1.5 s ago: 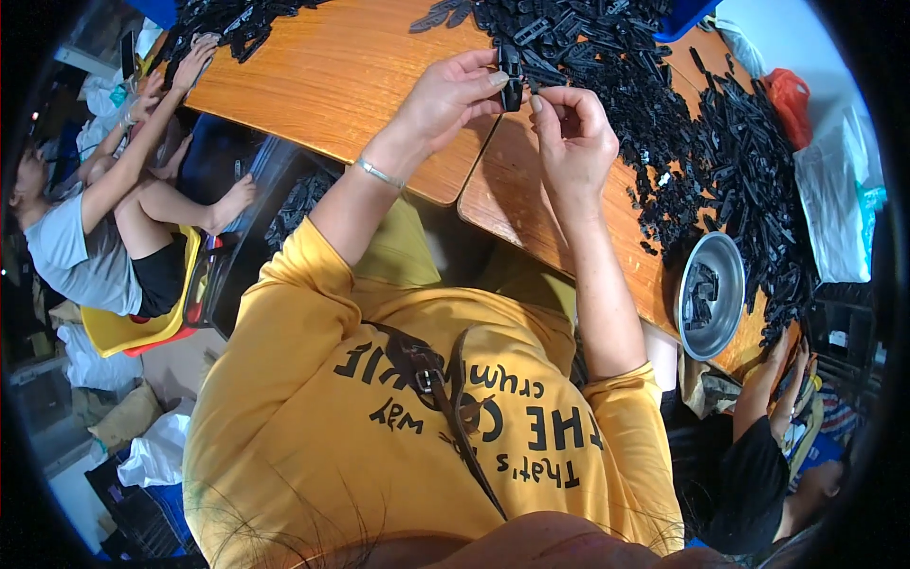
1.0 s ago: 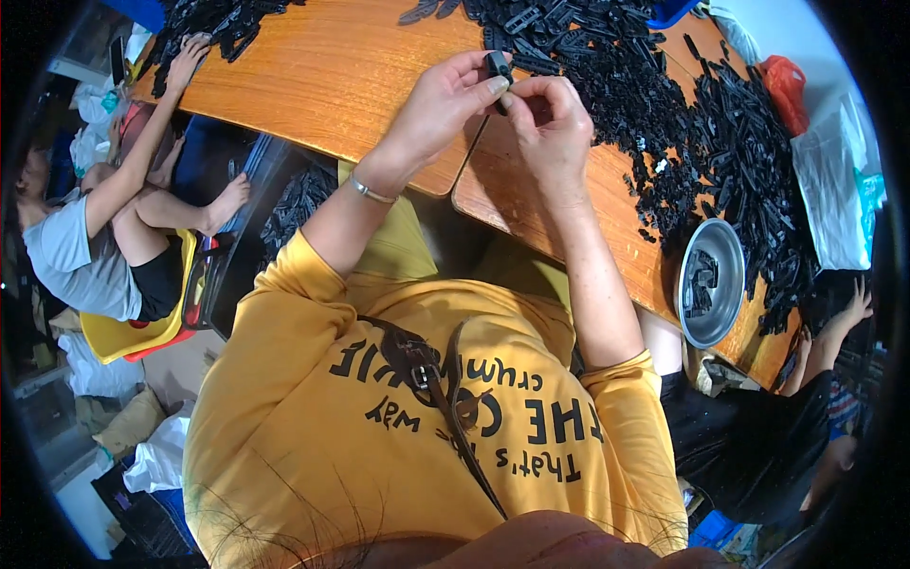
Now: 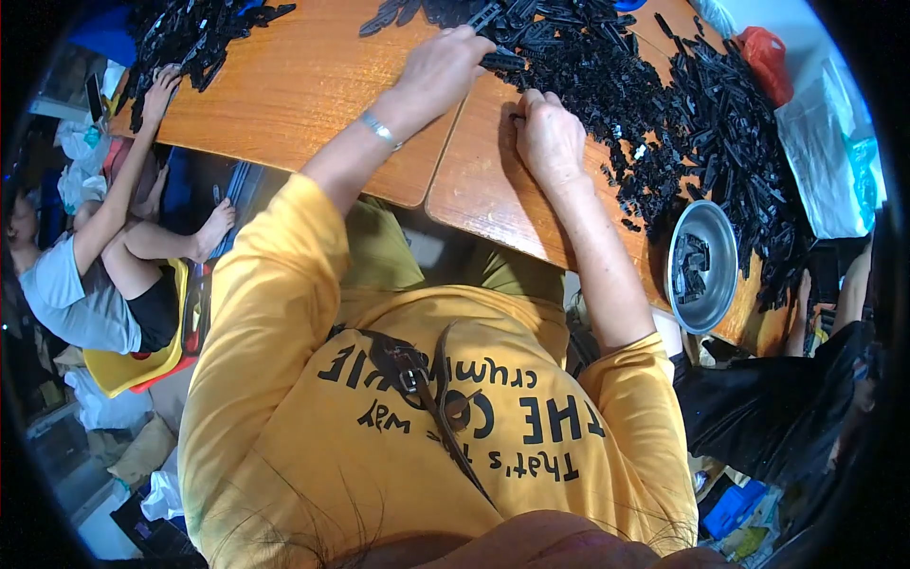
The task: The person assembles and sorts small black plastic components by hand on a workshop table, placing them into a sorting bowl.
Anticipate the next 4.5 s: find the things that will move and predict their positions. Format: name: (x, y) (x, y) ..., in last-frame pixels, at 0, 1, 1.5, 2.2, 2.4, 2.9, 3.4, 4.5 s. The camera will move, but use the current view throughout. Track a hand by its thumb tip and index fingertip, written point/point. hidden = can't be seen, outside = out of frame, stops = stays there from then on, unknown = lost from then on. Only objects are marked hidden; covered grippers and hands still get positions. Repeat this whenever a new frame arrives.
oblong black plastic housing: (483, 18) (485, 72) (481, 81) (401, 126) hidden hidden hidden hidden
oblong black plastic housing: hidden hidden hidden hidden hidden hidden (436, 64) (482, 82)
small black plastic insert: hidden hidden hidden hidden hidden (518, 129) (487, 145) (497, 88)
left hand: (481, 68)/(491, 49) (487, 91)/(493, 54) (480, 87)/(491, 72) (412, 142)/(412, 136) (282, 213)/(282, 190) (456, 43)/(441, 31) (422, 60)/(416, 53) (470, 82)/(483, 63)
right hand: (521, 119)/(531, 111) (510, 90)/(525, 92) (502, 89)/(513, 88) (408, 169)/(429, 158) (501, 132)/(517, 132) (529, 137)/(535, 126) (496, 153)/(511, 148) (500, 100)/(511, 98)

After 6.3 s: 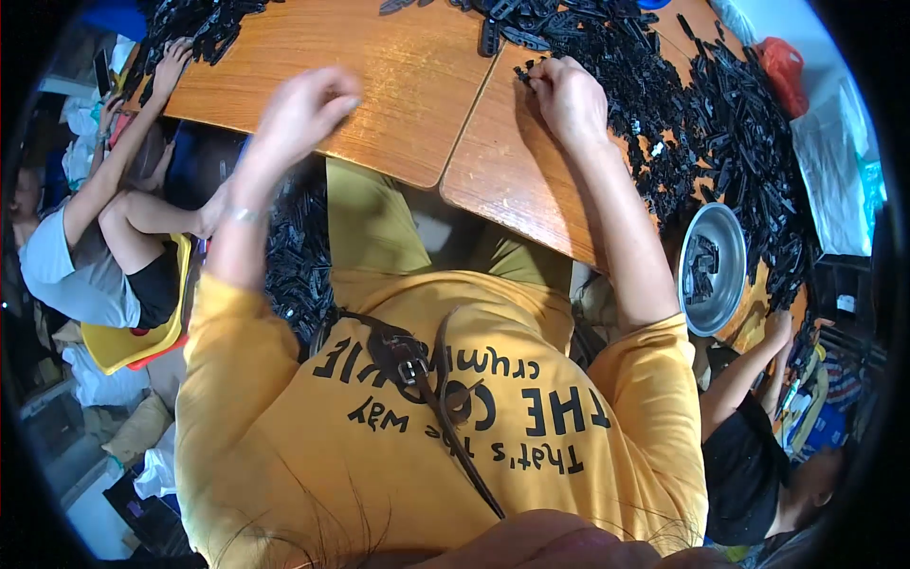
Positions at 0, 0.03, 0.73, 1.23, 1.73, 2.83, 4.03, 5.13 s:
oblong black plastic housing: (489, 37) (489, 37) (485, 39) (507, 58) (509, 60) hidden hidden hidden
oblong black plastic housing: hidden hidden hidden hidden hidden hidden (505, 55) (490, 82)
left hand: (352, 103)/(348, 92) (372, 89)/(369, 77) (481, 47)/(482, 34) (500, 58)/(504, 53) (509, 69)/(515, 39) (483, 51)/(491, 35) (494, 55)/(510, 38) (499, 60)/(509, 65)
right hand: (539, 82)/(538, 75) (535, 79)/(535, 72) (511, 109)/(532, 107) (527, 77)/(538, 74) (523, 78)/(533, 73) (526, 76)/(529, 71) (523, 73)/(535, 71) (524, 88)/(523, 81)

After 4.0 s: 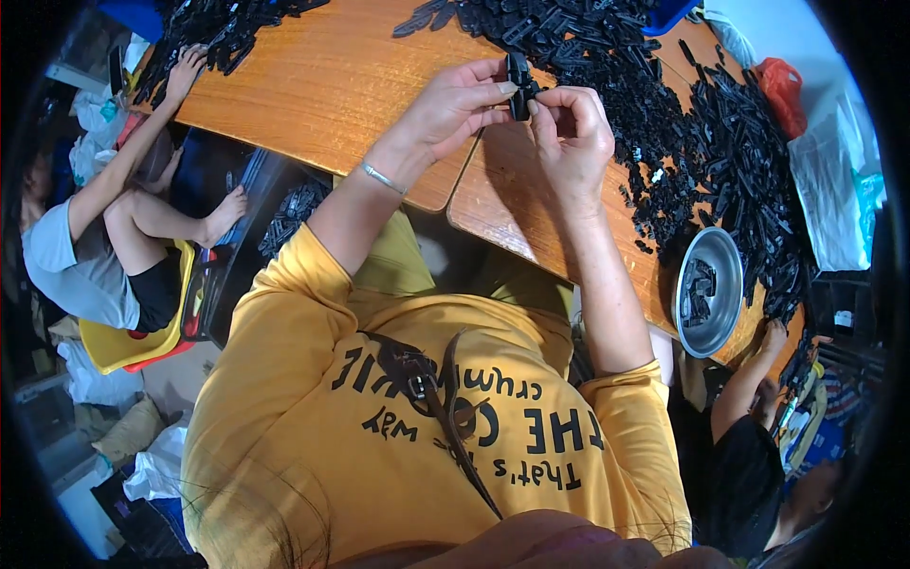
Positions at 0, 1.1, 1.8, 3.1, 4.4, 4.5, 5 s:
oblong black plastic housing: (518, 85) (503, 111) hidden hidden hidden hidden hidden
oblong black plastic housing: hidden hidden hidden (485, 77) (507, 88) (507, 89) (480, 107)
left hand: (508, 85)/(523, 69) (512, 90)/(520, 95) (308, 185)/(309, 179) (473, 83)/(485, 65) (508, 101)/(515, 72) (509, 100)/(516, 71) (498, 125)/(500, 106)
right hand: (534, 104)/(545, 102) (535, 119)/(534, 111) (506, 147)/(517, 142) (516, 101)/(525, 89) (519, 103)/(530, 101) (524, 102)/(533, 100) (473, 139)/(499, 131)

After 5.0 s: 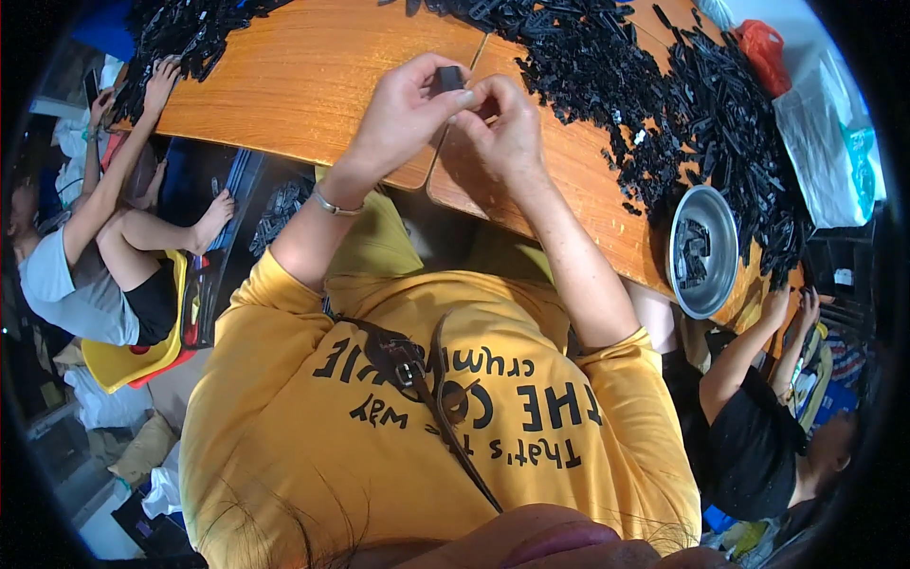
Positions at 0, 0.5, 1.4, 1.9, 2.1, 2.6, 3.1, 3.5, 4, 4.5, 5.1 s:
oblong black plastic housing: hidden hidden (416, 50) (416, 57) (455, 74) (463, 77) (461, 72) (450, 68) (453, 90) (450, 114) hidden
small black plastic insert: hidden hidden (498, 131) (481, 112) (475, 75) (495, 68) (476, 72) (477, 73) hidden hidden hidden
left hand: (469, 96)/(469, 78) (309, 122)/(307, 100) (411, 52)/(422, 31) (413, 58)/(410, 52) (442, 78)/(447, 67) (460, 81)/(469, 58) (460, 76)/(465, 45) (444, 61)/(461, 46) (448, 61)/(471, 71) (450, 119)/(459, 98) (284, 158)/(285, 141)
right hand: (446, 114)/(471, 103) (530, 88)/(538, 77) (506, 135)/(501, 124) (481, 125)/(503, 119) (472, 86)/(492, 89) (496, 83)/(503, 79) (478, 86)/(485, 80) (482, 88)/(489, 83) (481, 100)/(477, 92) (468, 123)/(478, 104) (524, 106)/(522, 92)

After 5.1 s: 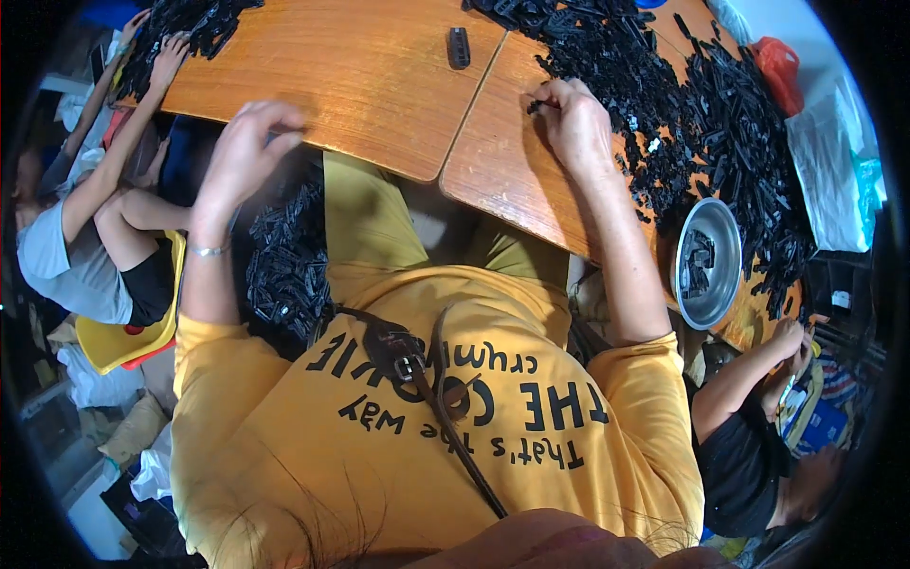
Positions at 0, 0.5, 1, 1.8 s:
oblong black plastic housing: (458, 47) (463, 52) (475, 58) (476, 65)
small black plastic insert: (536, 105) (531, 124) (506, 69) (496, 67)
left hand: (295, 140)/(297, 123) (457, 51)/(477, 40) (477, 66)/(489, 50) (478, 71)/(490, 53)
right hand: (544, 106)/(542, 92) (540, 127)/(540, 114) (493, 86)/(514, 90) (497, 78)/(507, 76)

